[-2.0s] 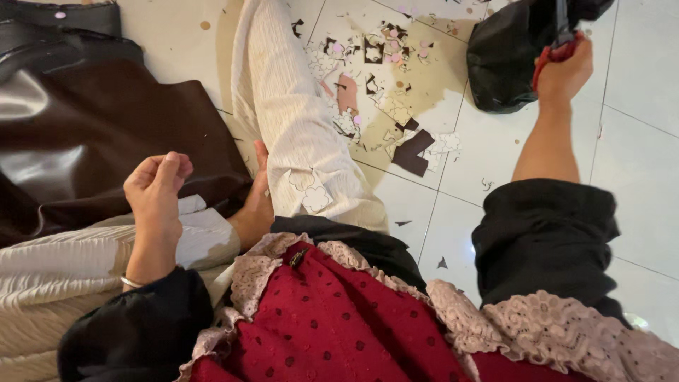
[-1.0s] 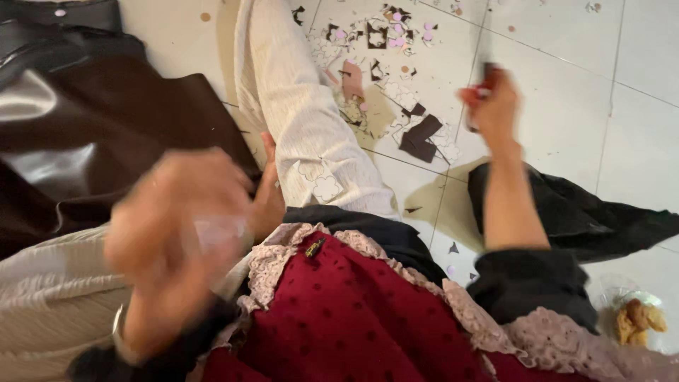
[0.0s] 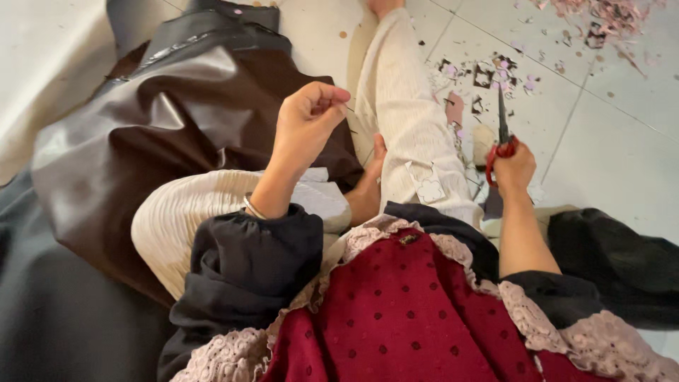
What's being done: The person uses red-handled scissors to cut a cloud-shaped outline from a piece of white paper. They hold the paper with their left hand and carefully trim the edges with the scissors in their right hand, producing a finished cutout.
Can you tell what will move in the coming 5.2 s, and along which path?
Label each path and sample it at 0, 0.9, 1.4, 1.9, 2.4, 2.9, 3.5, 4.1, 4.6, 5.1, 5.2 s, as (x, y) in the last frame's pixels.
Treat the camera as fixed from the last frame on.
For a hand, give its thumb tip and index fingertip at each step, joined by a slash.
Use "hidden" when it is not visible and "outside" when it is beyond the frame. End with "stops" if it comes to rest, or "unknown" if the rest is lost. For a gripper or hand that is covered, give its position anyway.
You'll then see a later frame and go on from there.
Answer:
red-handled scissors: (503, 140) (461, 151) (466, 122) (463, 137) (422, 156) (407, 173) (412, 168) (414, 171) (421, 167) stops
white paper piece with cloud outline: (428, 187) (430, 189) (407, 178) (411, 155) (369, 107) stops
left hand: (340, 108)/(342, 102) (416, 193)/(405, 184) (402, 163)/(399, 157) (406, 165)/(405, 150) (369, 117)/(362, 103) (360, 107)/(357, 107) (366, 110)/(358, 93) (370, 111)/(362, 95) (370, 115)/(364, 95) stops
right hand: (492, 148)/(501, 147) (443, 169)/(456, 162) (437, 145)/(452, 140) (438, 155)/(454, 149) (406, 181)/(412, 170) (395, 198)/(403, 187) (401, 189)/(411, 192) (407, 189)/(413, 195) (414, 190)/(424, 193) stops

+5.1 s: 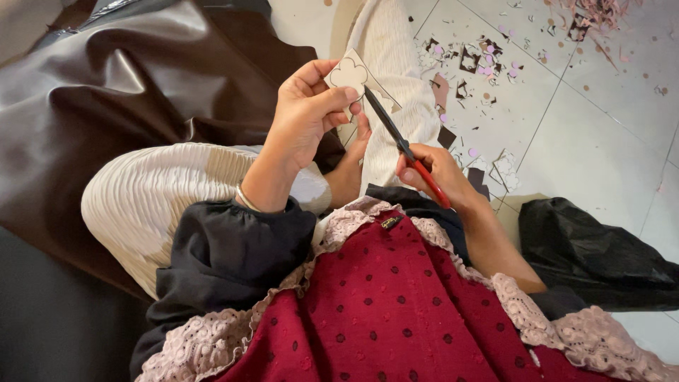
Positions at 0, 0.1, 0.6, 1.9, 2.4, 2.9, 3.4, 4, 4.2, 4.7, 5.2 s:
white paper piece with cloud outline: (350, 76) (351, 76) (356, 80) (353, 83) (349, 88) (369, 102) (385, 117) (397, 117) (399, 118) (404, 122) (405, 127)
left hand: (350, 90)/(345, 66) (350, 89)/(345, 67) (349, 89)/(348, 61) (355, 88)/(351, 67) (352, 86)/(347, 71) (368, 96)/(365, 82) (385, 110)/(371, 100) (391, 110)/(378, 113) (391, 112)/(377, 116) (398, 121)/(382, 121) (401, 125)/(384, 125)
right hand: (397, 173)/(404, 174) (398, 173)/(403, 173) (399, 172)/(404, 174) (404, 173)/(413, 177) (409, 172)/(408, 171) (405, 170)/(390, 165) (409, 162)/(378, 164) (417, 163)/(376, 165) (415, 166)/(376, 161) (417, 177)/(384, 165) (423, 183)/(386, 158)

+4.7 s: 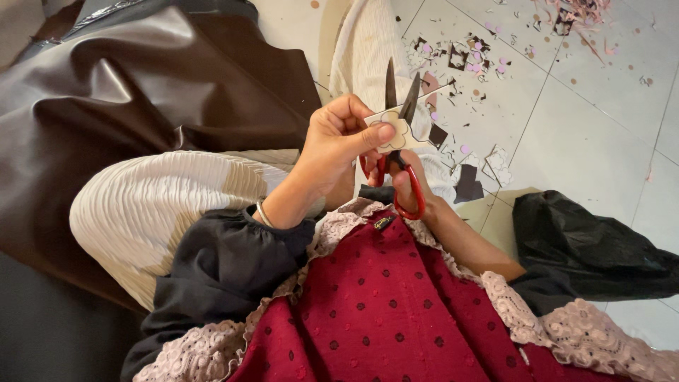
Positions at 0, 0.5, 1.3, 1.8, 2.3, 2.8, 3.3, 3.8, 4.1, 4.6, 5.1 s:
white paper piece with cloud outline: (392, 128) (392, 133) (398, 137) (395, 137) (384, 134) (385, 133) (381, 131) (375, 127) (373, 127) (371, 127) (363, 117)
left hand: (385, 128)/(370, 127) (388, 132)/(372, 132) (392, 134)/(376, 134) (389, 135)/(376, 134) (381, 122)/(378, 126) (379, 121)/(378, 123) (378, 118)/(374, 121) (374, 114)/(370, 113) (371, 114)/(368, 116) (370, 114)/(367, 114) (364, 106)/(361, 105)
right hand: (406, 180)/(375, 169) (412, 187)/(377, 162) (417, 188)/(377, 167) (422, 184)/(379, 158) (414, 186)/(367, 161) (418, 185)/(379, 165) (416, 183)/(371, 168) (412, 180)/(373, 171) (407, 190)/(361, 161) (419, 181)/(390, 182) (421, 179)/(366, 167)

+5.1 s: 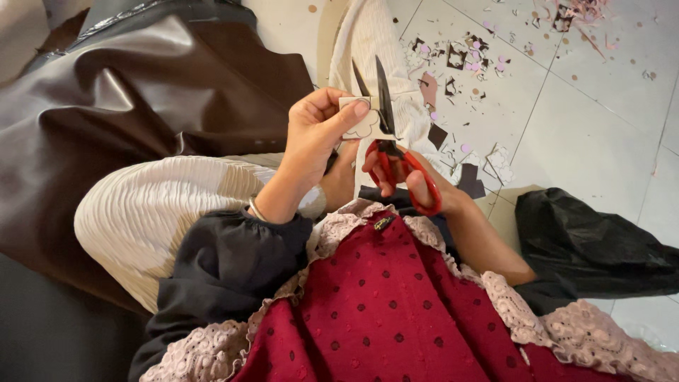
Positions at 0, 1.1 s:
right hand: (418, 177)/(364, 167) (403, 183)/(374, 168)

